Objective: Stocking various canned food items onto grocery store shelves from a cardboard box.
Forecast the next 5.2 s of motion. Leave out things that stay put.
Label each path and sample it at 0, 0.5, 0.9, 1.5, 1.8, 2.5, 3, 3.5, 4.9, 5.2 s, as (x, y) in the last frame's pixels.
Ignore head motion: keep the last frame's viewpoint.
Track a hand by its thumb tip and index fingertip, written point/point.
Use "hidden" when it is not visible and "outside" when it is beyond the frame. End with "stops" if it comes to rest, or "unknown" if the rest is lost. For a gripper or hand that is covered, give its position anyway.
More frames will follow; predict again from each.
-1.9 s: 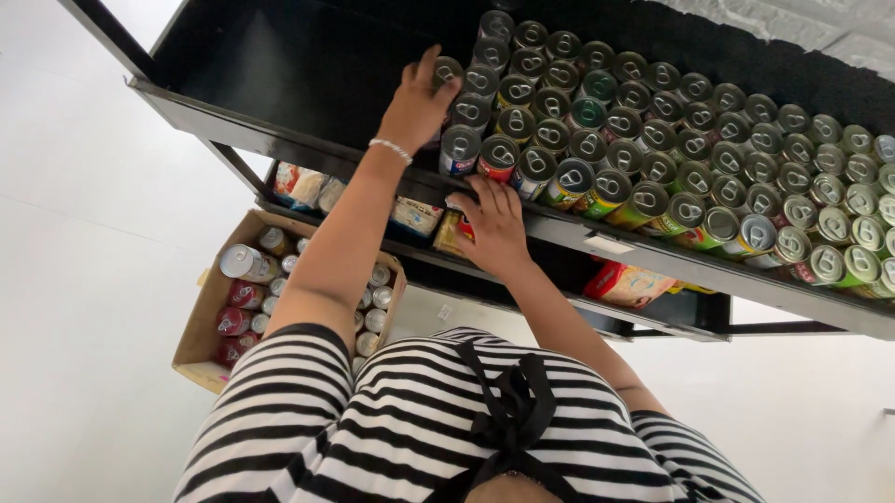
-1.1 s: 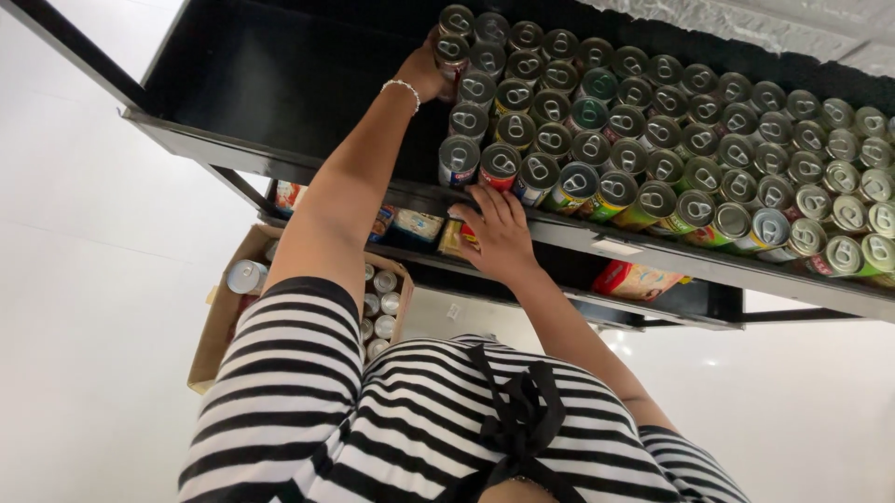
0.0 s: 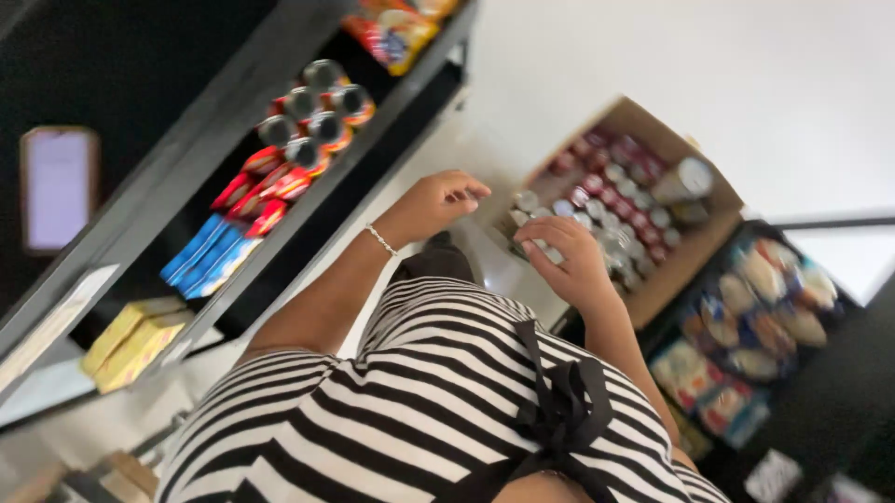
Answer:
red Mega sardine can: hidden hidden hidden hidden hidden hidden hidden hidden (435, 145) (448, 205)
left hand: (472, 207)/(486, 195) (364, 241)/(376, 230) (357, 205)/(369, 195) (348, 120)/(360, 113) (365, 141)/(378, 134) (355, 161)/(370, 153) (409, 190)/(418, 176) (410, 173)/(428, 152) (429, 158)/(441, 127) (431, 206)/(459, 192)
right hand: (525, 249)/(520, 241) (382, 253)/(376, 247) (379, 216)/(372, 208) (408, 182)/(409, 176) (421, 192)/(424, 189) (430, 198)/(434, 197) (438, 219)/(441, 215) (411, 237)/(420, 234) (418, 234)/(426, 233) (446, 247)/(455, 251)

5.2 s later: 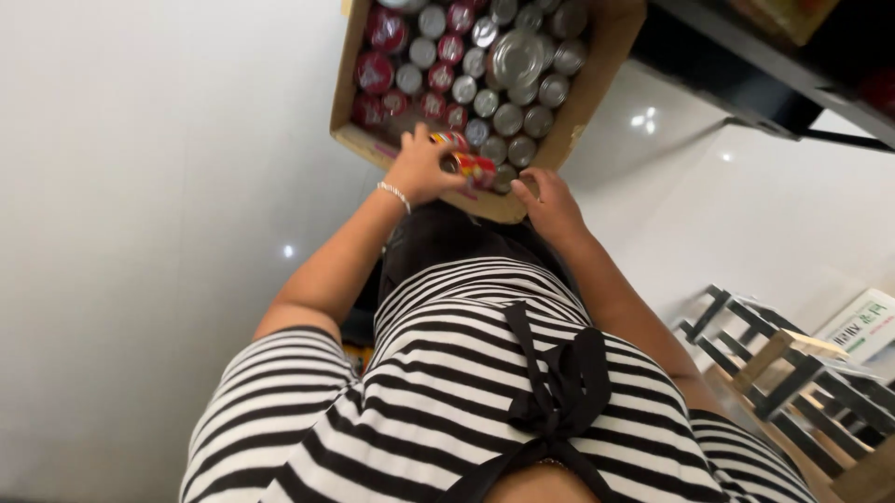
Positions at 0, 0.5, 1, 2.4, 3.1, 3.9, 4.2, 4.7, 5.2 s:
red Mega sardine can: (450, 142) (654, 246) (887, 138) outside outside hidden hidden hidden hidden
red Mega sardine can: (471, 168) (623, 295) (806, 205) outside outside hidden hidden hidden hidden
left hand: (465, 187)/(463, 149) (604, 315)/(661, 291) (857, 263)/outside outside outside unknown
right hand: (513, 188)/(523, 177) (675, 228)/(616, 210) (864, 148)/(795, 106) outside outside outside (694, 119)/(691, 110) (554, 169)/(550, 158) (533, 177)/(535, 172)

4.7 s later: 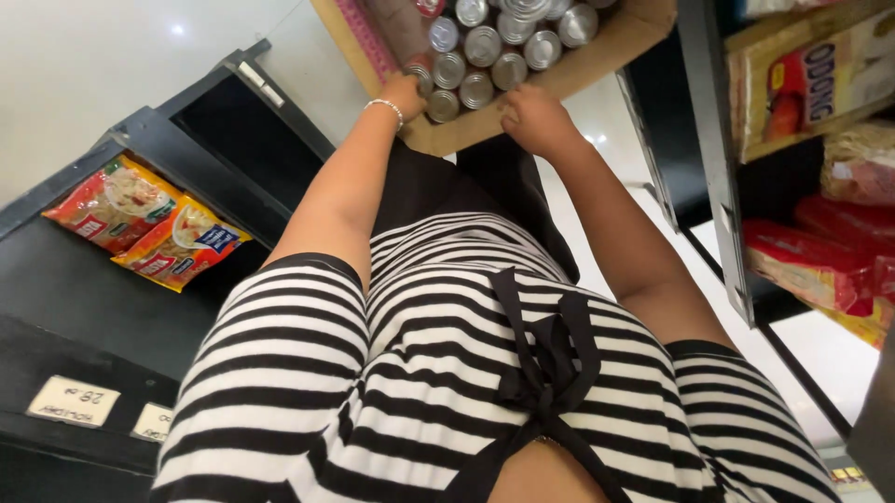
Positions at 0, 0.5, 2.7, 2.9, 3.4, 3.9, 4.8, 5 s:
red Mega sardine can: hidden hidden hidden (466, 26) (553, 88) outside outside outside
red Mega sardine can: hidden hidden (531, 128) (536, 118) (560, 102) (715, 166) (738, 175) (757, 167)
left hand: (423, 109)/(418, 91) (445, 26)/(436, 19) unknown
right hand: (503, 124)/(505, 110) (481, 125)/(486, 119) (532, 94)/(522, 98) (539, 90)/(528, 93) (577, 69)/(542, 74) (748, 134)/(716, 130) (775, 150)/(738, 140) (807, 155)/(760, 133)

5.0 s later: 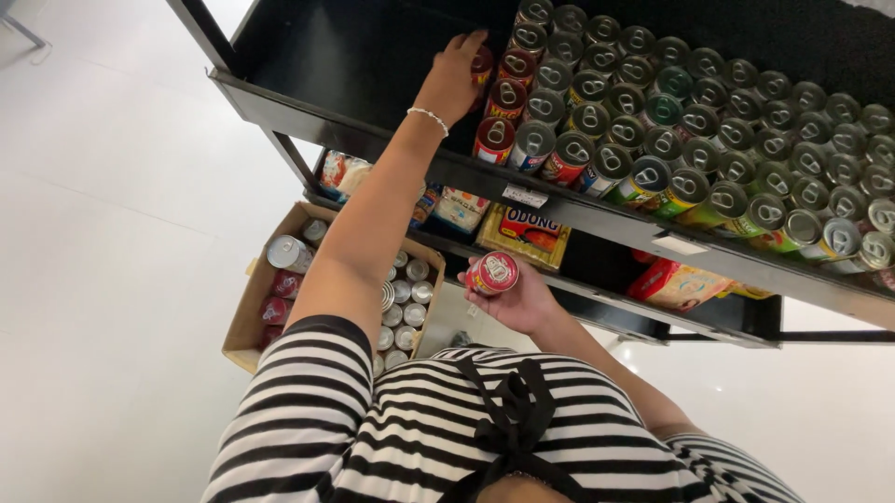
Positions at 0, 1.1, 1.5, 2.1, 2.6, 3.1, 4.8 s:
red Mega sardine can: (478, 64) (478, 62) (503, 24) hidden hidden hidden hidden
red Mega sardine can: (491, 274) (470, 100) (494, 55) hidden hidden hidden hidden
left hand: (471, 87)/(481, 34) (473, 120)/(451, 56) (474, 69)/(475, 19) (435, 126)/(438, 94) (328, 415)/(324, 411) (311, 388)/(301, 374) unknown
right hand: (504, 253)/(473, 260) (472, 196)/(469, 192) (474, 210)/(471, 206) (487, 185)/(484, 184) (359, 354)/(346, 337) (345, 342)/(347, 293) (369, 324)/(367, 281)

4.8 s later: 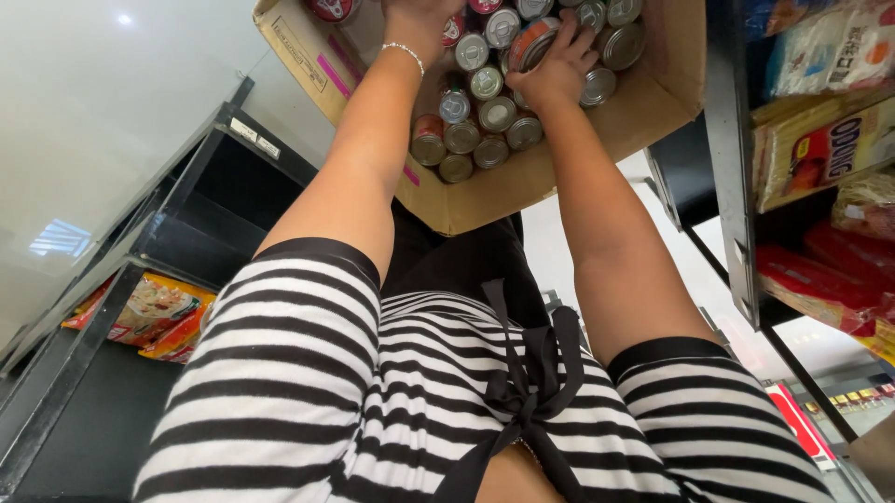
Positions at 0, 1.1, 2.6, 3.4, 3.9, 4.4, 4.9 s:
red can with silver pull-tab lid: hidden (557, 193) outside outside stops
red Mega sardine can: hidden (542, 232) outside outside stops
red can with silver pull-tab lid: hidden hidden (768, 401) outside outside hidden hidden
right hand: (513, 72)/(568, 6) (534, 114)/(492, 90) (761, 237)/(723, 184) outside/(869, 272) (744, 256)/(699, 245) outside (545, 343)/(541, 341)

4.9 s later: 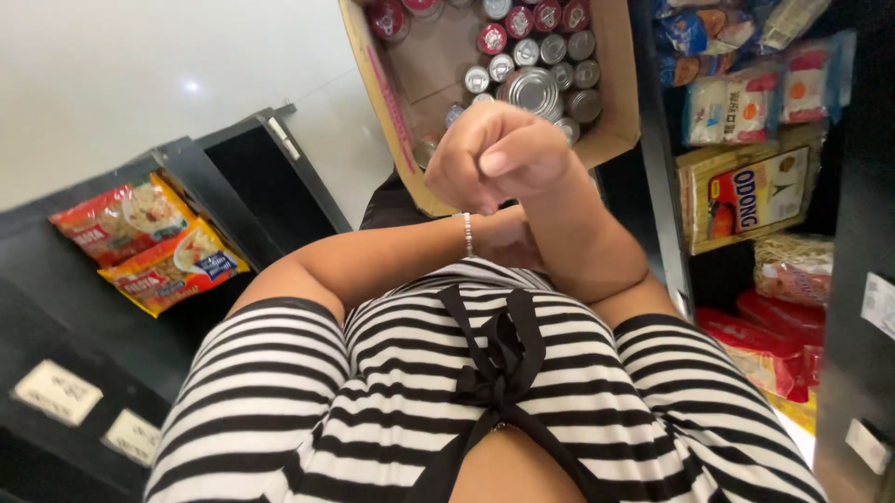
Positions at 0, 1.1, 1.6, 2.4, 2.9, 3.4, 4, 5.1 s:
red and yellow sardine can: hidden hidden (517, 25) outside outside outside outside outside
red Mega sardine can: hidden hidden hidden outside (786, 29) (791, 102) (788, 110) outside
red Mega sardine can: hidden hidden hidden outside (712, 75) (716, 132) (719, 143) (825, 93)
left hand: (550, 228)/(575, 233) (527, 46)/(540, 33) (499, 47)/(526, 20) (476, 46)/outside outside outside outside (727, 120)/outside

